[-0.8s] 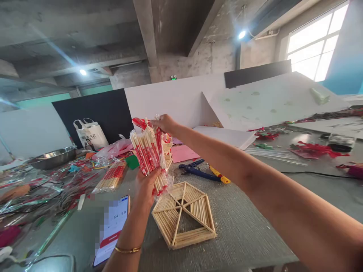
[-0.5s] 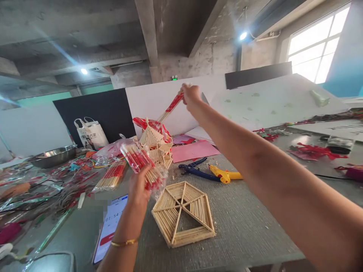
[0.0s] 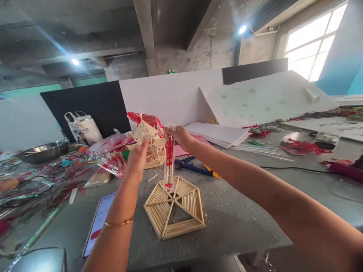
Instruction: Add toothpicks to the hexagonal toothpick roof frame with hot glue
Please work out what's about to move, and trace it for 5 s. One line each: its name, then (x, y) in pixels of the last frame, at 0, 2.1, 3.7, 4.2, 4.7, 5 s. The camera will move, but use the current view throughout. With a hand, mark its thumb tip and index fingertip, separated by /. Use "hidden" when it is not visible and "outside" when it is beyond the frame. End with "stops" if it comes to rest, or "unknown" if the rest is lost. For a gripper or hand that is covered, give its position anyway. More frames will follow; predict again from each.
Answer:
red printed stick wrapper: (170, 156) (142, 164) (140, 170) stops
thin wooden stick: hidden hidden (180, 144) (141, 172) (174, 162) (179, 169)
thin wooden stick: hidden hidden hidden hidden (138, 192) (156, 182)
right hand: (161, 130)/(165, 137) (149, 173)/(154, 177) (192, 139)/(195, 143) (158, 169)/(156, 170) (181, 163)/(183, 166) (193, 170)/(192, 174)

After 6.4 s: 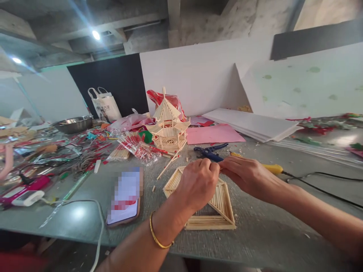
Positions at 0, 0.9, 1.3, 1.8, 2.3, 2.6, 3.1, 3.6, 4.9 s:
thin wooden stick: (218, 164) (217, 165) (218, 162) (212, 213) (213, 210) (212, 211) (210, 211) (215, 212) (221, 213)
left hand: (215, 170)/(213, 172) (211, 165)/(205, 168) (209, 159)/(204, 161) (196, 151)/(197, 149) (204, 161)/(204, 163) (210, 178)/(206, 183) (212, 208)/(207, 208) (210, 209)/(208, 216) (211, 210)/(211, 217)
right hand: (223, 171)/(215, 170) (234, 164)/(229, 167) (236, 164)/(231, 167) (243, 207)/(242, 210) (240, 206)/(239, 210) (239, 209)/(235, 213) (237, 209)/(234, 213) (238, 213)/(235, 217) (238, 216)/(234, 218)

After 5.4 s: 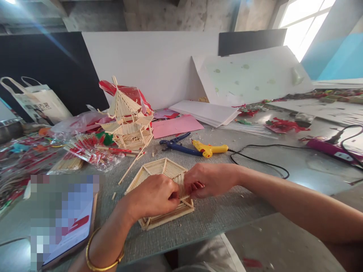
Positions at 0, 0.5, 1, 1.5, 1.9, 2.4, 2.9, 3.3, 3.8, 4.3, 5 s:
thin wooden stick: (181, 199) (181, 198) (182, 195) (181, 190) (180, 181) (180, 173) (156, 124) (138, 120) (144, 124) (155, 130) (155, 133)
blue-handled cutters: (178, 145) (178, 145) (178, 145) (178, 145) (178, 145) (178, 145) (178, 145) (171, 143) (183, 147) (179, 155) (174, 157)
left hand: (172, 198)/(172, 206) (173, 197)/(175, 204) (175, 195)/(177, 200) (173, 192)/(176, 198) (174, 184)/(179, 188) (173, 175)/(174, 179) (148, 144)/(147, 146) (137, 140)/(137, 142) (139, 142)/(140, 143) (143, 147)/(145, 146) (145, 149)/(143, 145)
right hand: (195, 197)/(194, 200) (196, 195)/(193, 199) (197, 190)/(193, 196) (195, 187)/(191, 192) (193, 179)/(190, 184) (191, 171)/(189, 172) (182, 154)/(182, 141) (174, 148)/(176, 141) (189, 154)/(186, 152) (183, 162)/(181, 159) (181, 166)/(181, 166)

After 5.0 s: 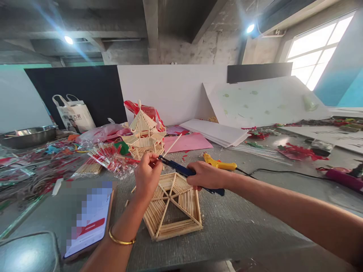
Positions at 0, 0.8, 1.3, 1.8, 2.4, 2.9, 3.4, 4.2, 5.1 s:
thin wooden stick: (169, 149) (169, 151) (163, 154) hidden hidden (179, 218) (181, 218) (185, 215) (185, 217)
blue-handled cutters: (185, 172) (185, 169) (177, 164) (167, 164) (169, 162) (176, 161) stops
left hand: (159, 162)/(158, 158) (158, 162)/(158, 158) (157, 162)/(156, 165) (153, 169)/(152, 172) (173, 184)/(173, 187) (183, 216)/(185, 218) (185, 220)/(184, 220) (178, 214)/(180, 223) (179, 214)/(181, 224)
right hand: (191, 181)/(190, 181) (192, 179)/(191, 180) (178, 173)/(184, 173) (169, 173)/(177, 171) (169, 169)/(176, 160) (178, 172)/(182, 167) (182, 175)/(185, 172) stops

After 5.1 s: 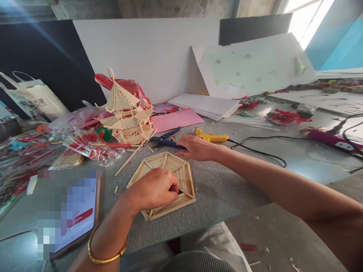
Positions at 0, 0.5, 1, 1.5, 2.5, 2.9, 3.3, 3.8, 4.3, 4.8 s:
thin wooden stick: (179, 194) (179, 194) (179, 192) (167, 157) (152, 134) (153, 133) (154, 133) stops
blue-handled cutters: (167, 140) (167, 140) (167, 140) (171, 140) (180, 140) (179, 143) (178, 145) stops
left hand: (172, 193)/(175, 201) (172, 194)/(175, 201) (173, 191)/(175, 198) (166, 157)/(166, 160) (157, 144)/(155, 146) stops

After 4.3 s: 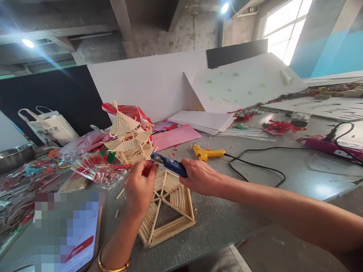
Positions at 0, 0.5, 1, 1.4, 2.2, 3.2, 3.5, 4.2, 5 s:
blue-handled cutters: (172, 165) (171, 166) (171, 166) (171, 165) (171, 164) (171, 164) (171, 164) (170, 165) (167, 152)
right hand: (183, 175)/(184, 173) (182, 176)/(183, 174) (181, 175)/(184, 175) (179, 174)/(182, 176) (181, 174)/(182, 171) (181, 172)/(182, 167) (181, 172)/(183, 167) (180, 174)/(182, 170) (171, 162)/(175, 158)

